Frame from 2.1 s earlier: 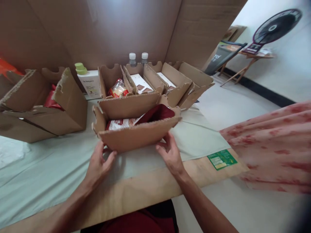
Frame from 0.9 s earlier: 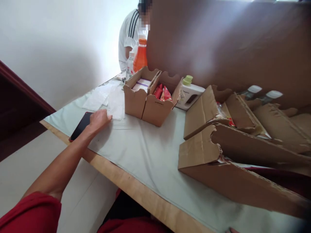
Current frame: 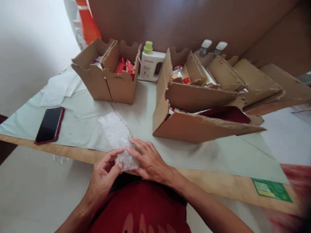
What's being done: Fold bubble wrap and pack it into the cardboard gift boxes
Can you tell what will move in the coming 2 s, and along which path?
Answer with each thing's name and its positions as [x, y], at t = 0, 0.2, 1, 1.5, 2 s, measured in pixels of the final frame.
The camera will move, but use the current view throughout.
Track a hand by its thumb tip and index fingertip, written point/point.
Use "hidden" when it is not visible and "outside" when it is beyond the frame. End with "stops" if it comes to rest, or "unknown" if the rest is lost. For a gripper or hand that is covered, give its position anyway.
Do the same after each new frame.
bubble wrap sheet: [119, 139] [123, 143] [121, 139] [123, 140] [126, 141]
left hand: [125, 160]/[125, 151] [115, 168]/[115, 151] [117, 152]/[114, 141] [117, 154]/[119, 145] [117, 150]/[119, 141]
right hand: [135, 164]/[126, 148] [137, 160]/[129, 151] [133, 161]/[128, 155] [130, 151]/[127, 148] [132, 150]/[129, 146]

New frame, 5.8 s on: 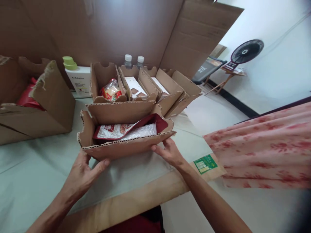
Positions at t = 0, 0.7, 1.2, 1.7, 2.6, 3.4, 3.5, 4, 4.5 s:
cardboard box with maroon and white pouch: [125, 133] [138, 163] [83, 152] [97, 142] [72, 101] [68, 92] stops
cardboard box with red snack bags: [39, 100] [39, 100] [39, 100] [39, 100] [39, 100] [39, 100] [39, 100] [30, 109] [95, 174]
left hand: [108, 155]/[102, 140] [100, 185]/[98, 162] [47, 173]/[39, 157] [89, 181]/[72, 150] [71, 136]/[63, 129] [76, 184]/[82, 171] [69, 192]/[75, 181] [21, 197]/[10, 186] [21, 227]/[4, 208]
right hand: [152, 146]/[150, 133] [165, 167]/[165, 170] [132, 167]/[134, 148] [121, 162]/[122, 149] [113, 151]/[107, 144] [101, 151]/[94, 148] [81, 146]/[71, 138] [25, 126]/[20, 131] [141, 165]/[140, 138]

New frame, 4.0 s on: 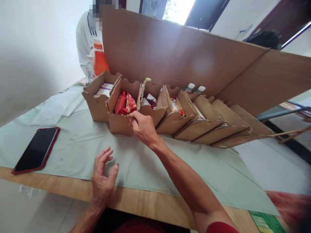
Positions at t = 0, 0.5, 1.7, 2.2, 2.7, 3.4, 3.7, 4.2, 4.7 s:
cardboard box with red snack bags: [124, 108] [148, 171] [185, 138] [185, 138] [185, 138] [168, 137] [169, 138] [179, 132] [179, 132]
bubble wrap sheet: hidden [57, 115] [57, 115] [47, 111] [72, 123] [125, 176] [125, 176] [119, 170] [119, 166]
left hand: [114, 163]/[111, 153] [110, 184]/[102, 165] [133, 164]/[135, 153] [64, 113]/[57, 118] [77, 136]/[79, 138] [137, 166]/[134, 147] [152, 151]/[148, 141] [115, 144]/[111, 138] [116, 137]/[113, 139]
right hand: [132, 120]/[126, 121] [218, 182]/[209, 159] [185, 164]/[186, 161] [184, 162]/[188, 161] [191, 167]/[190, 163] [191, 163]/[192, 155] [186, 157]/[188, 154] [188, 175]/[182, 171] [139, 184]/[133, 178]

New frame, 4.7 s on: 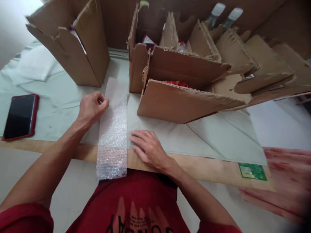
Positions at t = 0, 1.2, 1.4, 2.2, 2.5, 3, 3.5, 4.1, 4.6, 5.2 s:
bubble wrap sheet: [113, 129] [115, 115] [115, 111] [116, 116] [116, 115] [118, 120] [119, 127] [120, 131] [127, 128] [145, 145]
left hand: [106, 100]/[104, 103] [107, 138]/[107, 134] [108, 131]/[108, 126] [106, 138]/[108, 132] [109, 130]/[108, 122] [109, 132]/[110, 124] [110, 137]/[113, 129] [114, 131]/[115, 123] [121, 141]/[120, 133] [141, 151]/[139, 141]
right hand: [133, 144]/[128, 139] [129, 133]/[126, 126] [132, 138]/[129, 125] [122, 132]/[118, 133] [125, 138]/[119, 134] [125, 137]/[121, 131] [126, 138]/[123, 132] [127, 139]/[123, 131] [132, 134]/[128, 126] [144, 151]/[144, 132]

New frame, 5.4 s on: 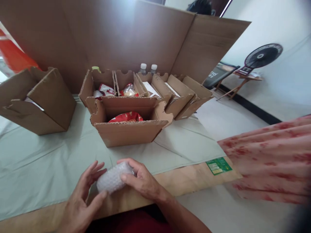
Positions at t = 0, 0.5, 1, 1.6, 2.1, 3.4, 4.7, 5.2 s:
cardboard box with red snack bags: [129, 123] [129, 123] [130, 122] [128, 122] [131, 122] [149, 129] [27, 150] [37, 140]
bubble wrap sheet: [115, 177] [147, 135] [147, 111] [103, 115] [56, 118] stops
left hand: [107, 186]/[102, 166] [98, 151]/[95, 140] [110, 146]/[106, 138] [110, 146]/[107, 141] [109, 142]/[104, 134] [134, 160]/[126, 143] [80, 205]/[50, 191] [83, 192]/[58, 177]
right hand: [120, 177]/[114, 165] [155, 129]/[153, 122] [154, 110]/[151, 107] unknown

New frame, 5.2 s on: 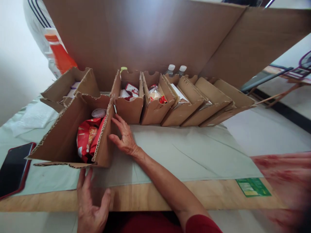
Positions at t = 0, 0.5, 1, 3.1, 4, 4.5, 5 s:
cardboard box with red snack bags: [83, 135] [74, 136] [98, 106] [103, 99] stops
bubble wrap sheet: [34, 118] [34, 118] [34, 118] [34, 118] [34, 118] [43, 108] [51, 143]
left hand: [109, 186]/[91, 168] [98, 186]/[95, 175] [110, 147]/[109, 136] outside [105, 134]/[106, 130] [49, 117]/[43, 114] [32, 187]/[28, 179]
right hand: [109, 134]/[111, 119] [95, 124]/[104, 128] [121, 124]/[120, 129] [116, 135]/[114, 129] [198, 141]/[191, 144] [187, 151]/[183, 150] [154, 181]/[152, 166]

